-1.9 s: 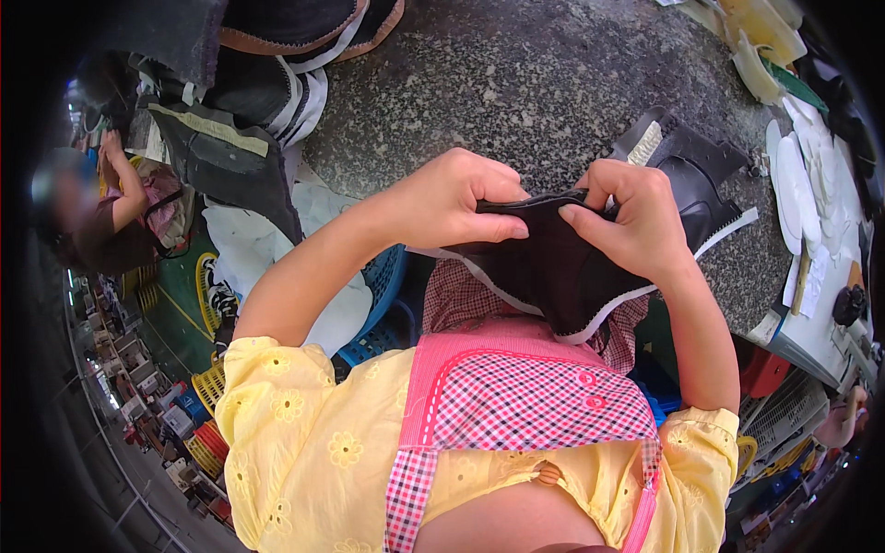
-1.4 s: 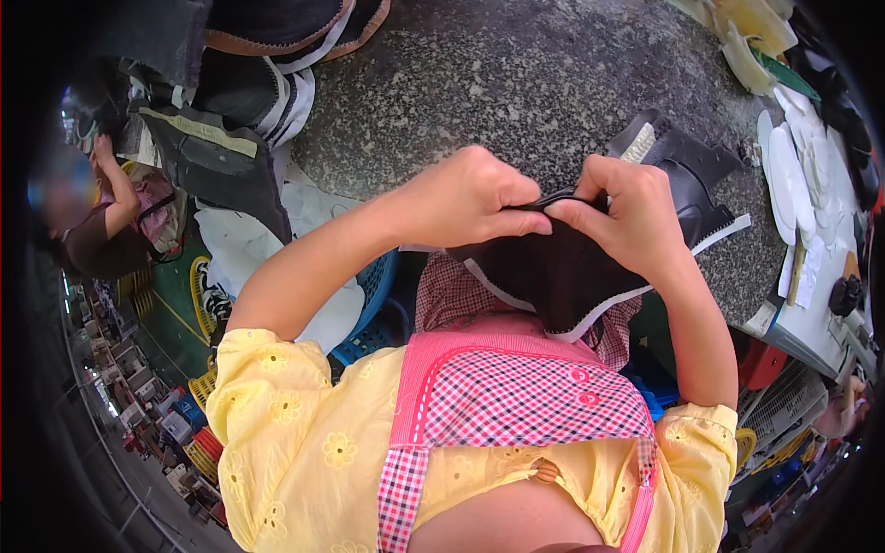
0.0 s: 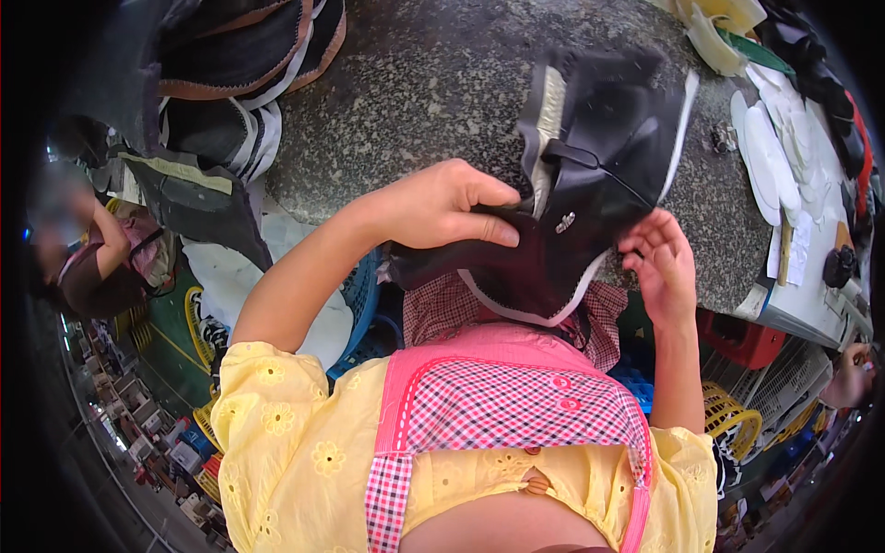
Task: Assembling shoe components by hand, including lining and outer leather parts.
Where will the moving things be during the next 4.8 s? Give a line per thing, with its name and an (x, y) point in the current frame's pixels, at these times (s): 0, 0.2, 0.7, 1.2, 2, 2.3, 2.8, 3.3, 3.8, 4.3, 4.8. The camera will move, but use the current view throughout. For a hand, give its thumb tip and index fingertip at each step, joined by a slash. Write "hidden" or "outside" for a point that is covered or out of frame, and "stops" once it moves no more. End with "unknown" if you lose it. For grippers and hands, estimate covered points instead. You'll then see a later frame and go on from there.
black leather boot upper with white trim: (567, 221) (565, 221) (565, 239) (546, 207) (547, 211) (542, 211) (551, 224) (533, 220) stops
left hand: (510, 246)/(489, 224) (509, 249)/(512, 231) (496, 236)/(507, 214) (483, 209)/(503, 192) (517, 204)/(516, 201) (503, 218)/(491, 203) (503, 215)/(500, 202) (497, 207)/(504, 194) (516, 181)/(498, 179) (531, 175)/(519, 175) (526, 173)/(532, 132)
right hand: (653, 246)/(645, 214) (668, 223)/(655, 190) (680, 264)/(663, 215) (643, 180)/(632, 137) (647, 198)/(638, 152) (710, 108)/(701, 80) (616, 197)/(622, 153) (579, 146)/(592, 123) (571, 143)/(586, 122) (572, 149)/(580, 125) (574, 157)/(572, 133)

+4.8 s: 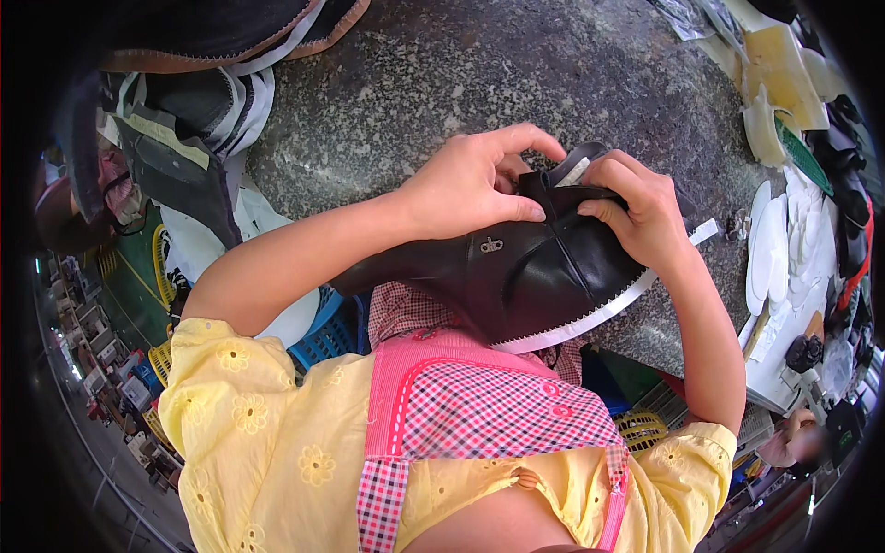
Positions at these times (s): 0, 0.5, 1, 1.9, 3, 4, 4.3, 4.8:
black leather boot upper with white trim: (523, 263) (524, 261) (540, 254) (556, 246) (565, 258) (592, 290) (582, 301) (591, 240)
left hand: (533, 218)/(552, 172) (531, 203)/(520, 189) (533, 193)/(528, 167) (525, 211)/(570, 157) (593, 189)/(594, 161) (643, 134)/(620, 148) (621, 93)/(660, 149) (590, 33)/(603, 72)
right hand: (587, 208)/(594, 184) (581, 194)/(597, 170) (573, 187)/(594, 151) (600, 163)/(630, 156) (640, 252)/(660, 203) (709, 288)/(698, 232) (737, 238)/(672, 173) (659, 271)/(663, 216)

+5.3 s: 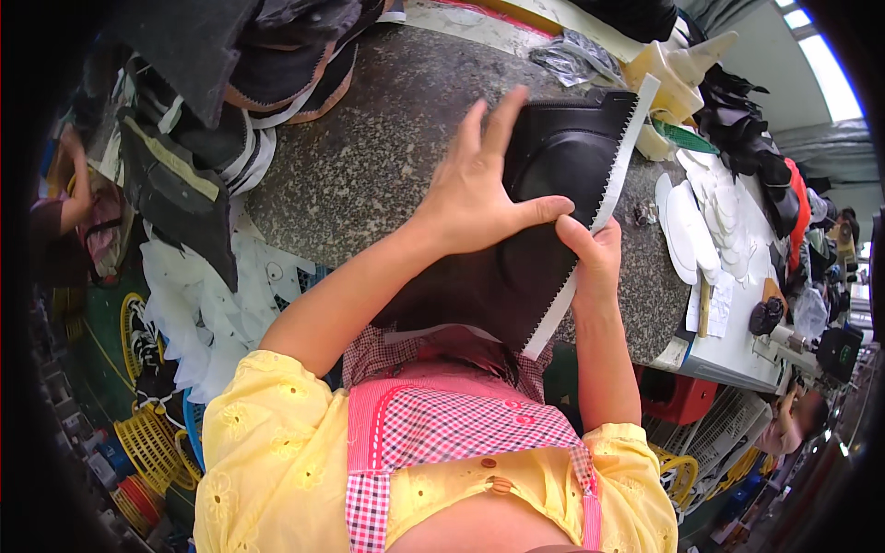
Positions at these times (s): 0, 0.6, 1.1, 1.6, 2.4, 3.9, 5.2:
black leather boot upper with white trim: (519, 249) (523, 268) (503, 246) (520, 251) (495, 296) (501, 289) (483, 301)
left hand: (556, 207)/(495, 86) (530, 228)/(529, 128) (490, 231)/(492, 159) (477, 240)/(498, 228) (446, 291)/(472, 237) (469, 275)/(490, 255) (455, 344)/(510, 333)
right hand: (560, 221)/(557, 197) (600, 217)/(585, 202) (558, 235)/(555, 212) (627, 211)/(592, 178) (536, 286)/(546, 261) (533, 284)/(541, 266) (541, 316)/(550, 290)

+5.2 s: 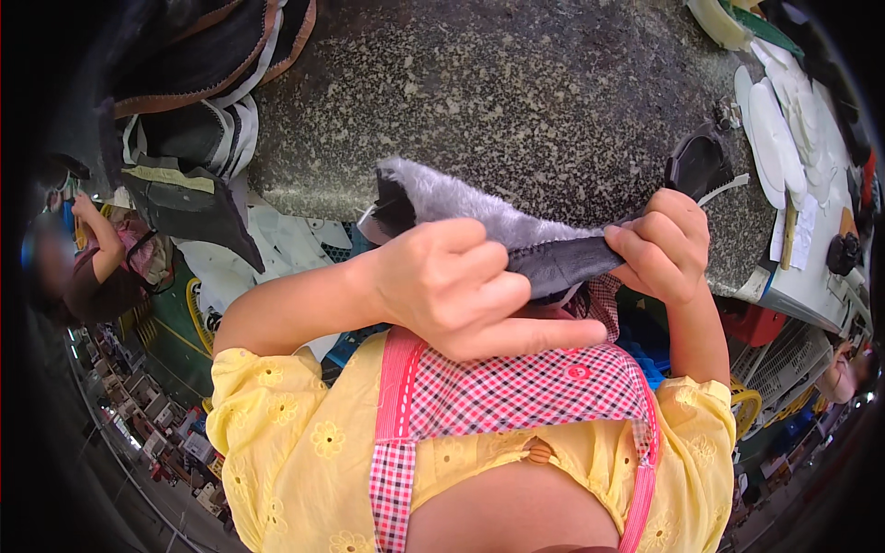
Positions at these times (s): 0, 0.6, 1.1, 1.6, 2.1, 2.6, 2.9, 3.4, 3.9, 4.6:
black leather boot upper with white trim: (532, 249) (550, 262) (540, 217) (540, 252) (565, 274) hidden (562, 91) (547, 116) (554, 111) (568, 90)
left hand: (499, 309)/(567, 298) (516, 238)/(532, 212) (505, 152)/(508, 125) (519, 69)/(549, 121) (512, 71)/(533, 136) unknown
right hand: (609, 260)/(621, 231) (604, 245)/(631, 220) (590, 151)/(609, 147) (561, 126)/(604, 144) (618, 184)/(620, 162) unknown

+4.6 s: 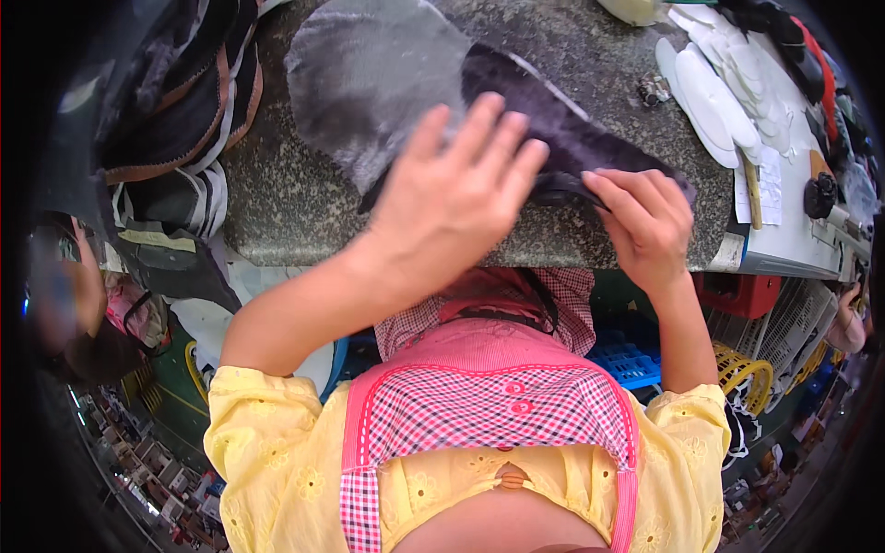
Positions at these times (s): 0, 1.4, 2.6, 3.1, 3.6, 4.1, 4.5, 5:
black leather boot upper with white trim: (470, 111) (510, 179) (384, 123) (392, 178) (271, 151) (658, 352) (637, 469) hidden
left hand: (502, 186)/(534, 150) (475, 10)/(482, 11) (450, 242)/(443, 143) (331, 195)/(276, 138) (218, 173)/(206, 129) (379, 70)/(449, 70) (245, 62)/(273, 34) (178, 188)/(115, 112)
right hand: (600, 210)/(593, 178) (603, 113)/(574, 83) (451, 123)/(454, 122) (495, 304)/(499, 274) (218, 51)/outside (845, 317)/(803, 304) (674, 463)/(679, 463) (729, 316)/(735, 307)

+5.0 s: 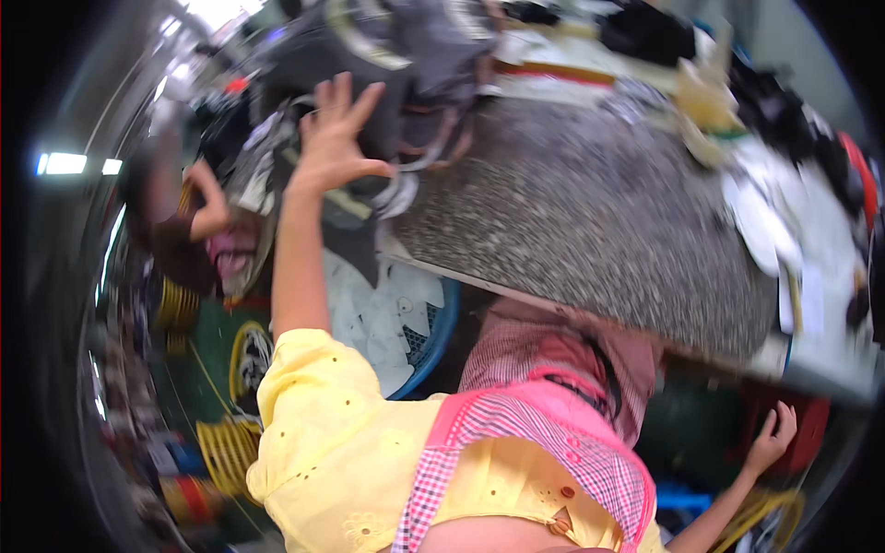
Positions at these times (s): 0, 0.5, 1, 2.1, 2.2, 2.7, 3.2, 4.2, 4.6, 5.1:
dark lining piece with beige strip: (339, 221) (339, 221) (317, 217) (265, 74) outside (364, 48) (364, 48) (364, 48) (480, 136) (508, 124)
stack of dark lining pieces: (353, 62) (353, 62) (353, 62) (375, 38) (413, 44) (397, 65) (397, 65) (397, 65) (457, 174) (486, 162)
black leather boot upper with white trim: hidden hidden (320, 133) (320, 133) (320, 133) (320, 133) (320, 133) (617, 172) (635, 237) (629, 334)
left hand: (387, 168)/(378, 85) (299, 177)/(245, 151) (291, 237)/(265, 238) (270, 24)/(250, 23) (352, 25)/(341, 19) (327, 244)/(311, 224) (366, 190)/(351, 165) (469, 88)/(498, 56) (452, 144)/(445, 108) (605, 319)/(643, 240)
right hand: (773, 417)/(780, 408) (538, 214)/(527, 193) (522, 238)/(513, 224) (452, 8)/outside (483, 12)/(483, 12) (483, 168)/(475, 149) (403, 188)/(394, 160) (616, 310)/(613, 260) (717, 309)/(724, 290) (692, 347)/(690, 322)

